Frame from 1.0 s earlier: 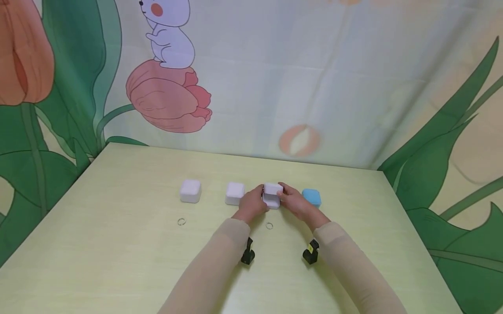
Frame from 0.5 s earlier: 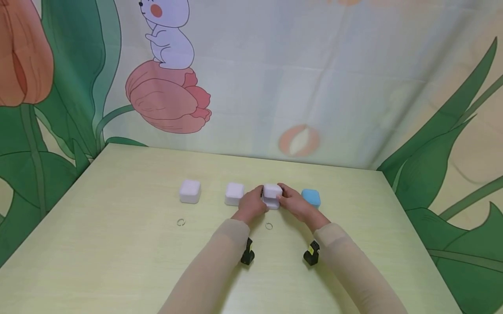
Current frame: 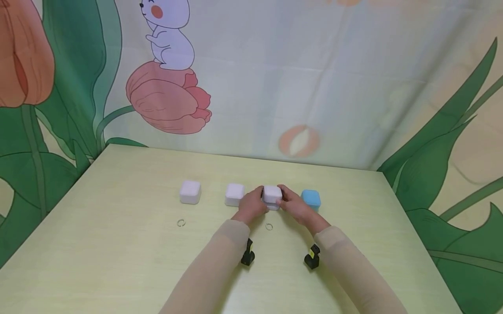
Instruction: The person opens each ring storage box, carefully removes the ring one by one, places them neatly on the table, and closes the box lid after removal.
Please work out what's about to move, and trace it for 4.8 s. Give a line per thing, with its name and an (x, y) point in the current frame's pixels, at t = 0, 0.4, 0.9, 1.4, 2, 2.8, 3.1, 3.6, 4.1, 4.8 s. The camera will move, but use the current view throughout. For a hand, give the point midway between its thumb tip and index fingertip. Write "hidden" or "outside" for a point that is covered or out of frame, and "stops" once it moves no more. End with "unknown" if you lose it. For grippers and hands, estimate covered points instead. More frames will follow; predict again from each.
left hand: (259, 193) (259, 193) (259, 193) (258, 192) (257, 186) (256, 181) (262, 190) (276, 201) (292, 210) (295, 203)
right hand: (269, 188) (269, 190) (268, 193) (269, 192) (271, 189) (277, 190) (280, 195) (290, 200) (305, 198) (315, 191)

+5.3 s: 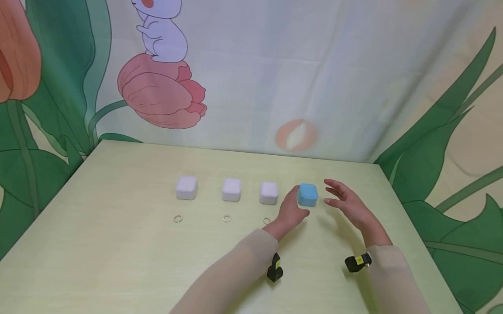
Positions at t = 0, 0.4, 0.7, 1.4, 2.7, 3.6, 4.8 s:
right hand: (311, 185) (308, 186) (304, 187) (299, 188) stops

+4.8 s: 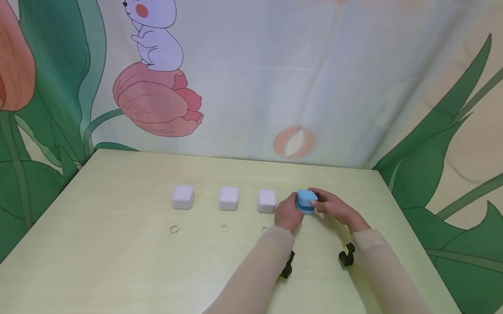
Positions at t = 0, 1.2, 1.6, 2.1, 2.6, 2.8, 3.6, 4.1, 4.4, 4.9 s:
right hand: (297, 191) (297, 189) (298, 187) (297, 189) (297, 186) (298, 186) (300, 186) (302, 186) (301, 186) (315, 180)

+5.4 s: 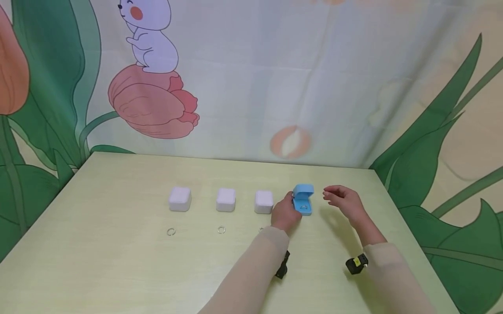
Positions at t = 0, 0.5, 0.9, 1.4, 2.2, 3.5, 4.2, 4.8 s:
right hand: (311, 186) (300, 195) (297, 198) (295, 201) (294, 202) (295, 199) (295, 197) (297, 194)

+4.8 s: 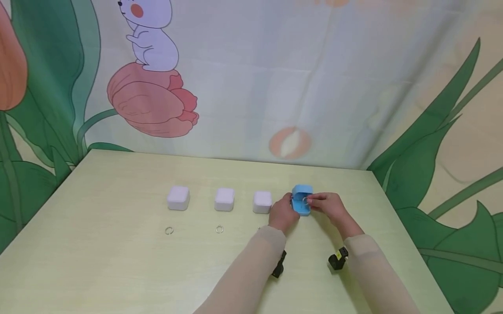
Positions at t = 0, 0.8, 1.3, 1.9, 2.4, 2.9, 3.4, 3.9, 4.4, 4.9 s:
thin metal ring: (305, 201) (311, 192) (315, 189) (317, 192) (316, 210) (311, 222) (310, 231) (308, 233) stops
right hand: (296, 195) (302, 187) (305, 183) (307, 185) (305, 200) (301, 213) (299, 221) (298, 223) stops

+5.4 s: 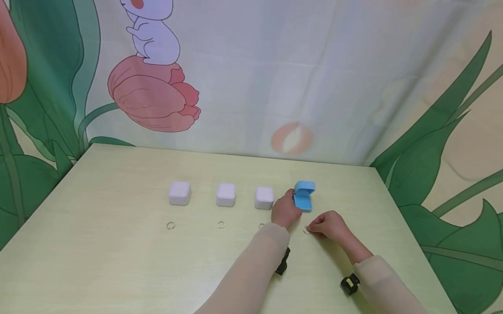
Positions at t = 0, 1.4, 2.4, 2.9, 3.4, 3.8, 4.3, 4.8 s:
right hand: (297, 221) (309, 193) (298, 180) (298, 182) (297, 184) (298, 186) (298, 188) (298, 192)

